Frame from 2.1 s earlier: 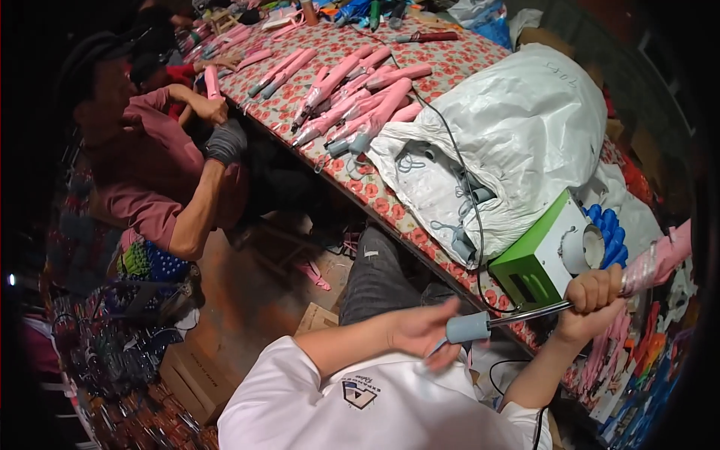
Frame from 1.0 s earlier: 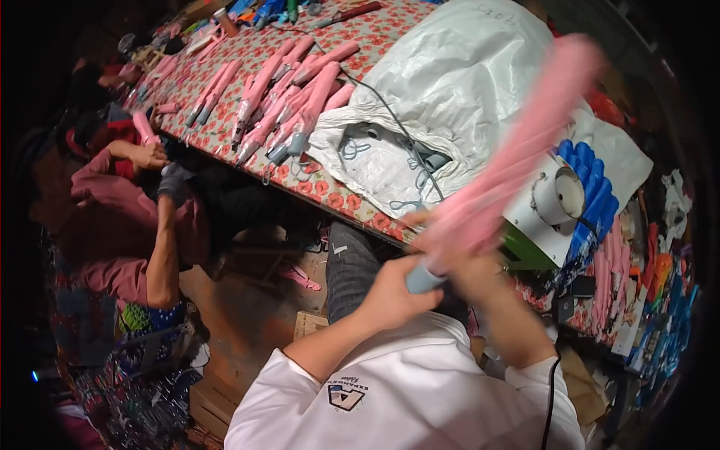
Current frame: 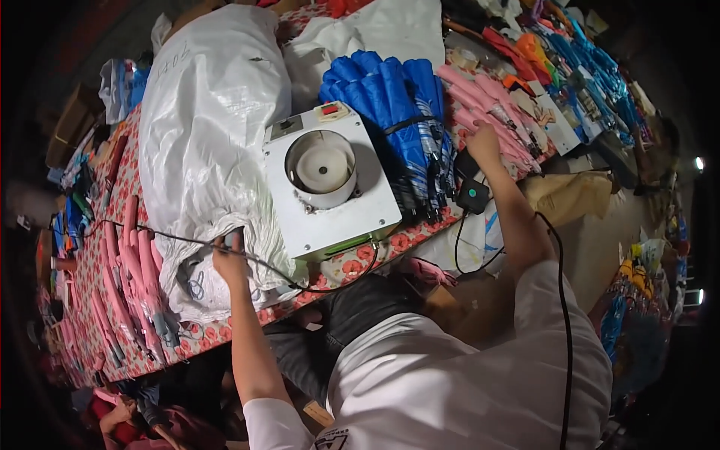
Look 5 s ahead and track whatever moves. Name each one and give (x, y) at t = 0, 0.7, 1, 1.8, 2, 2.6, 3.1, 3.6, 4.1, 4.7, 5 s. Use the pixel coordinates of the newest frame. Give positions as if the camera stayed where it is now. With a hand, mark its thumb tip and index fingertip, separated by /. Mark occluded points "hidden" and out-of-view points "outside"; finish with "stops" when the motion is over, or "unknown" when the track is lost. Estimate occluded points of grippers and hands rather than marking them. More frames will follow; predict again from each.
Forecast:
pink folding umbrella: hidden (486, 134) (488, 138) (439, 209) (411, 247) (366, 253) (336, 215) (340, 226) (356, 254) (325, 214) (316, 208)
gray umbrella handle: (234, 241) (235, 337) (258, 333) (333, 365) (308, 358) (312, 351) (300, 350) (325, 341) (289, 370) stops
left hand: (235, 241)/(227, 239) (237, 339)/(220, 323) (261, 334)/(248, 315) (351, 353)/(333, 355) (334, 353)/(314, 355) (324, 344)/(305, 345) (316, 341)/(298, 345) (344, 343)/(323, 336) (254, 365)/(218, 345) (250, 367)/(252, 356) (223, 374)/(230, 361)
right hand: (472, 131)/(478, 127) (499, 166)/(508, 158) (504, 175)/(512, 174) (390, 263)/(343, 281) (350, 356)/(330, 365) (302, 365)/(298, 367) (295, 347)/(293, 329) (324, 304)/(314, 338) (361, 220)/(357, 291) (336, 199)/(335, 271) unknown

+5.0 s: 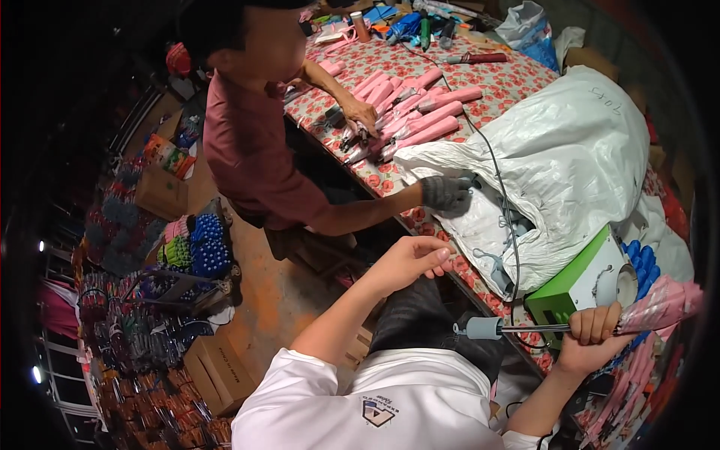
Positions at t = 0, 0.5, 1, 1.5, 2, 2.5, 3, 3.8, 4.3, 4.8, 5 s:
pink folding umbrella: (640, 311) (636, 303) (632, 303) (632, 291) (630, 287) (627, 307) (620, 304) (638, 288) hidden hidden hidden
gray umbrella handle: (485, 326) (482, 327) (481, 325) (481, 323) (480, 324) (480, 331) (477, 333) (492, 328) (627, 274) (633, 290) (615, 331)
left hand: (447, 254)/(454, 257) (391, 185)/(418, 199) (383, 191)/(410, 202) (362, 168)/(380, 177) (425, 208)/(421, 184) (458, 271)/(477, 244) (442, 237)/(466, 219) (504, 327)/(503, 303) (495, 333)/(494, 286) (477, 314)/(480, 285) (505, 306)/(519, 297)

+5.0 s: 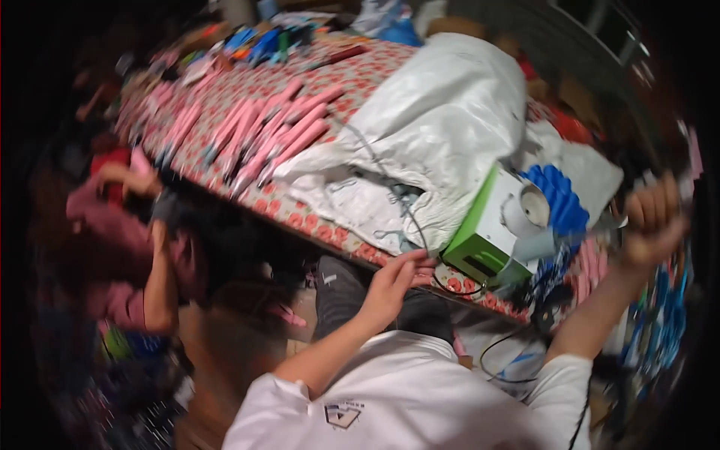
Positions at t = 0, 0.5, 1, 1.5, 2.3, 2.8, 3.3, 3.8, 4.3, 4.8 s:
pink folding umbrella: (678, 193) (537, 181) (535, 171) (447, 177) (295, 130) (309, 122) stops
gray umbrella handle: (536, 244) (398, 289) (411, 322) (386, 291) (266, 155) (278, 145) stops
large white woven sack: (428, 141) (428, 141) (428, 141) (428, 141) (428, 141) (428, 141) (440, 136) (434, 134) (416, 156) (427, 143)
left hand: (417, 269)/(428, 257) (404, 295)/(398, 280) (415, 323)/(412, 308) (396, 304)/(393, 291) (274, 158)/(258, 152) (378, 186)/(374, 179) (434, 138)/(424, 126) (434, 126)/(439, 124) (392, 177)/(393, 167) (371, 233)/(368, 222)
right hand: (670, 193)/(669, 220) (527, 186)/(502, 212) (521, 192)/(502, 226) (421, 199)/(393, 219) (414, 308)/(415, 297) (405, 318)/(407, 307) (406, 312)/(407, 310) (405, 306)/(405, 305) (393, 316)/(395, 310) (467, 306)/(467, 306)

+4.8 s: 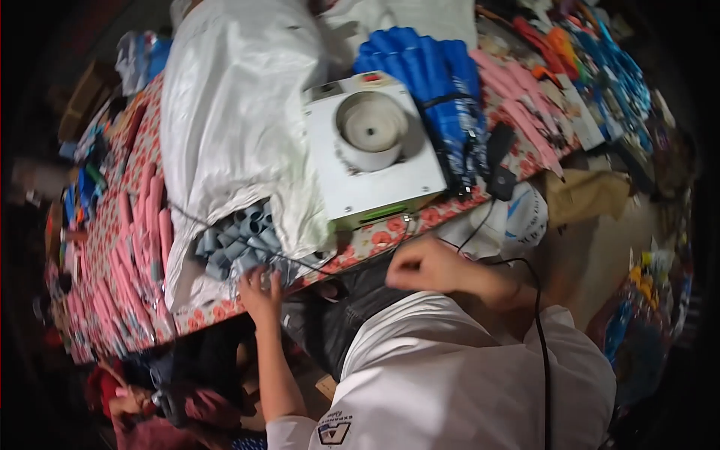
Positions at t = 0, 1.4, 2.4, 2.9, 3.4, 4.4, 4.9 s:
pink folding umbrella: (532, 135) (526, 134) (395, 148) (460, 289) (437, 182) hidden (455, 112)
gray umbrella handle: hidden (332, 309) (339, 344) (325, 328) (328, 316) (388, 275) (332, 347)
left hand: (269, 273)/(258, 265) (348, 310)/(344, 303) (354, 329)/(343, 332) (341, 316)/(327, 319) (351, 302)/(332, 303) (308, 313)/(330, 289) (345, 324)/(326, 318)
right hand: (400, 275)/(400, 273) (538, 167)/(548, 163) (337, 211)/(330, 259) (363, 398)/(364, 373) (311, 326)/(314, 301) unknown

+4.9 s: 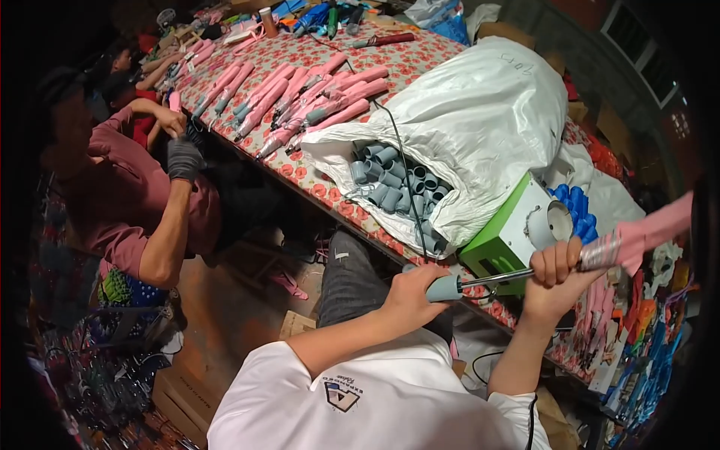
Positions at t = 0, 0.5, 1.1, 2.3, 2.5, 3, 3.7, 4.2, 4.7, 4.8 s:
pink folding umbrella: (608, 250) (363, 148) (371, 112) hidden hidden hidden hidden hidden hidden hidden
gray umbrella handle: (443, 289) (346, 217) hidden hidden hidden hidden hidden hidden hidden hidden
pink folding umbrella: hidden hidden hidden hidden hidden hidden (591, 324) (589, 321) (621, 305) (616, 295)
gray umbrella handle: hidden hidden (368, 187) (359, 218) (377, 229) (387, 251) (396, 263) (403, 268) (439, 263) (450, 263)
small black box with indicator light and cable: (544, 343) (544, 343) (544, 343) (544, 343) (544, 343) (544, 343) (558, 347) (546, 321) stops
left hand: (447, 291)/(446, 274) (359, 235)/(357, 229) (374, 192)/(373, 175) (362, 225)/(351, 209) (378, 238)/(378, 223) (389, 260)/(389, 243) (399, 272)/(401, 258) (407, 278)/(407, 260) (447, 275)/(444, 253) (456, 273)/(450, 250)
right hand: (609, 256)/(576, 263) (450, 272)/(441, 253) (573, 331)/(578, 331) (577, 316)/(585, 326) (575, 318)/(585, 328) (543, 350)/(558, 354) (553, 348)/(557, 351) (572, 339)/(572, 347) (603, 321)/(601, 312) (586, 307)/(585, 295)

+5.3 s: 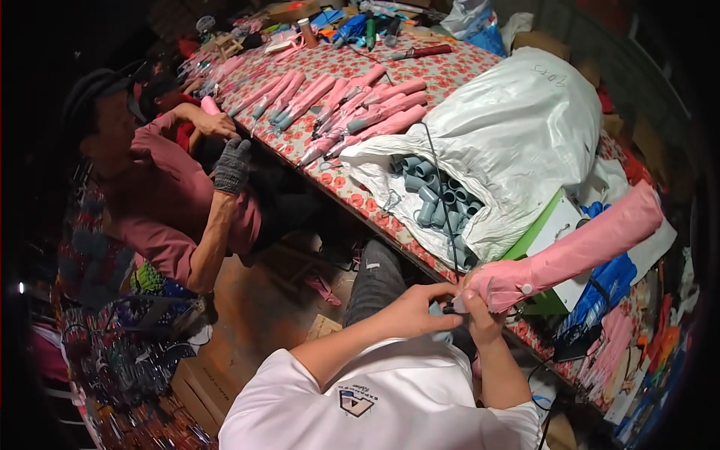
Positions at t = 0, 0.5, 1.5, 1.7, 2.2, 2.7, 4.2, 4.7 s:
pink folding umbrella: (562, 254) (616, 268) (589, 316) (592, 283) (645, 264) (683, 186) (390, 129) (401, 123)
gray umbrella handle: (438, 312) (444, 321) (433, 303) (435, 296) (485, 296) (596, 240) (369, 160) (368, 158)
left hand: (450, 321)/(451, 313) (455, 332)/(455, 316) (446, 310)/(449, 298) (449, 304)/(449, 293) (492, 313)/(492, 290) (490, 337)/(504, 313) (379, 165)/(369, 147) (406, 215)/(402, 198)
right hand: (473, 295)/(474, 285) (605, 251)/(587, 261) (581, 305)/(538, 312) (553, 289)/(526, 296) (641, 284)/(608, 280) (695, 207)/(672, 211) (455, 335)/(458, 321) (601, 327)/(598, 331)

